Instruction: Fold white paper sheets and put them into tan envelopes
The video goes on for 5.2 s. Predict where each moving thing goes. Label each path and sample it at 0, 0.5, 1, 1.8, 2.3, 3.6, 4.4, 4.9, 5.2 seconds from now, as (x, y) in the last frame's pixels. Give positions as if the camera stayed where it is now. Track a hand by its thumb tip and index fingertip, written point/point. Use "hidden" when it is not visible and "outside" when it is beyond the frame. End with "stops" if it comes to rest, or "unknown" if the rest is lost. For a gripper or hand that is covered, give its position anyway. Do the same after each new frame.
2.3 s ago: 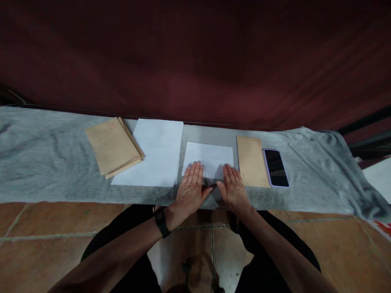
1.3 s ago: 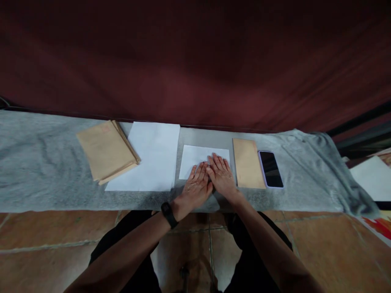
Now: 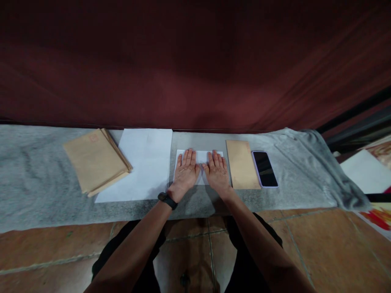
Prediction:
left hand: (196, 165)/(194, 153) (194, 167)/(185, 155) (196, 174)/(184, 160) (202, 188)/(197, 170) (205, 196)/(193, 174) (203, 173)/(193, 159) (207, 176)/(201, 160) (208, 168)/(201, 156) (206, 161)/(198, 150)
right hand: (204, 165)/(210, 154) (205, 169)/(216, 156) (205, 176)/(216, 161) (205, 188)/(206, 171) (202, 196)/(210, 177) (205, 171)/(211, 159) (205, 173)/(206, 161) (204, 170)/(203, 158) (205, 166)/(205, 155)

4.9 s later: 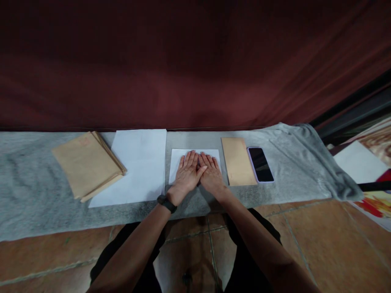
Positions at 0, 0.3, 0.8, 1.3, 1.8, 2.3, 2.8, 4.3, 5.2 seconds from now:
left hand: (204, 167)/(197, 155) (202, 160)/(194, 149) (196, 163)/(183, 152) (196, 172)/(187, 158) (199, 178)/(189, 163) (192, 176)/(180, 162) (206, 199)/(200, 177) (201, 185)/(201, 170) (200, 171)/(201, 159)
right hand: (200, 169)/(198, 157) (201, 165)/(201, 154) (202, 166)/(211, 153) (201, 173)/(205, 159) (199, 178)/(205, 163) (204, 178)/(213, 163) (199, 196)/(201, 178) (199, 178)/(199, 165) (200, 170)/(200, 159)

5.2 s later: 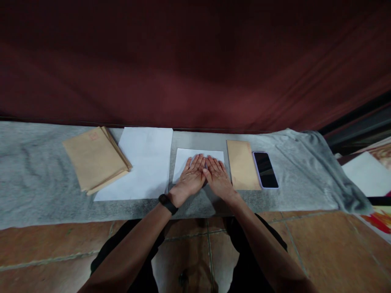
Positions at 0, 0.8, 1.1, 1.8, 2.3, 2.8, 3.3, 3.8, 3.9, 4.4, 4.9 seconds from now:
left hand: (204, 172)/(205, 160) (201, 161)/(206, 162) (203, 163)/(203, 165) (199, 169)/(198, 172) (179, 150)/(180, 153) (202, 171)/(202, 158) (203, 172)/(198, 157) (200, 170)/(202, 158) (197, 168)/(198, 156) (193, 166)/(187, 154) (185, 163)/(176, 151)
right hand: (204, 171)/(205, 160) (202, 176)/(203, 161) (204, 177)/(201, 164) (205, 181)/(199, 169) (206, 177)/(204, 162) (207, 172)/(203, 161) (208, 168)/(215, 156) (203, 167)/(203, 157) (202, 168)/(204, 156) (205, 168)/(211, 155) (192, 182)/(198, 165)

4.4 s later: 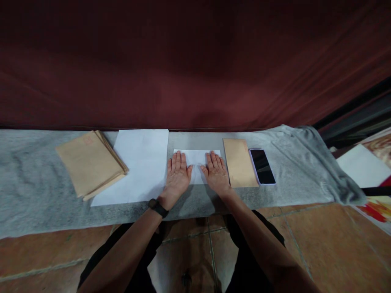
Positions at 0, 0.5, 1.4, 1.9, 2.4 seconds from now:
folded white paper sheet: (197, 167) (197, 167) (200, 157) (212, 156) (199, 166)
left hand: (190, 166)/(184, 154) (182, 164)/(173, 152) (176, 146)/(182, 149) (200, 170)/(197, 159) (179, 171)/(175, 150)
right hand: (202, 167)/(208, 154) (190, 183)/(195, 165) (204, 171)/(199, 157) (228, 158)/(223, 153) (227, 164)/(226, 156)

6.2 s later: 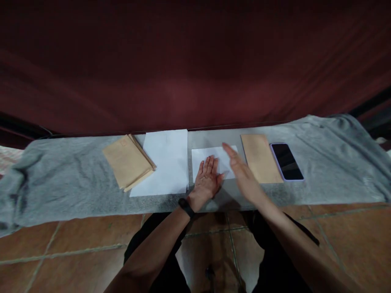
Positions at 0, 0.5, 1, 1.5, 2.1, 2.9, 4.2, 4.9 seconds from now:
left hand: (221, 175)/(216, 160) (210, 167)/(208, 155) (210, 163)/(205, 152) (211, 162)/(206, 150) (215, 177)/(214, 161) (223, 187)/(217, 169) (216, 167)/(216, 155) (211, 162)/(203, 151)

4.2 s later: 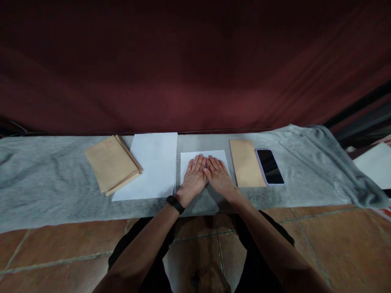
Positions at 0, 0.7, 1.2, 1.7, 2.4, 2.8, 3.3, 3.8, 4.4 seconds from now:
folded white paper sheet: (205, 167) (204, 167) (204, 165) (204, 165) (204, 183) (205, 184) (205, 184) (204, 177) (203, 171)
left hand: (204, 171)/(205, 160) (200, 166)/(192, 155) (198, 163)/(191, 153) (176, 149)/(182, 142) (207, 186)/(213, 176) (208, 188)/(214, 179) (201, 187)/(214, 182) (181, 191)/(198, 184) (192, 180)/(192, 184)
right hand: (206, 170)/(206, 160) (220, 165)/(228, 156) (221, 162)/(220, 162) (218, 183)/(207, 182) (225, 201)/(210, 188) (228, 203)/(209, 193) (226, 193)/(212, 190) (221, 187)/(211, 185) (217, 178)/(216, 173)

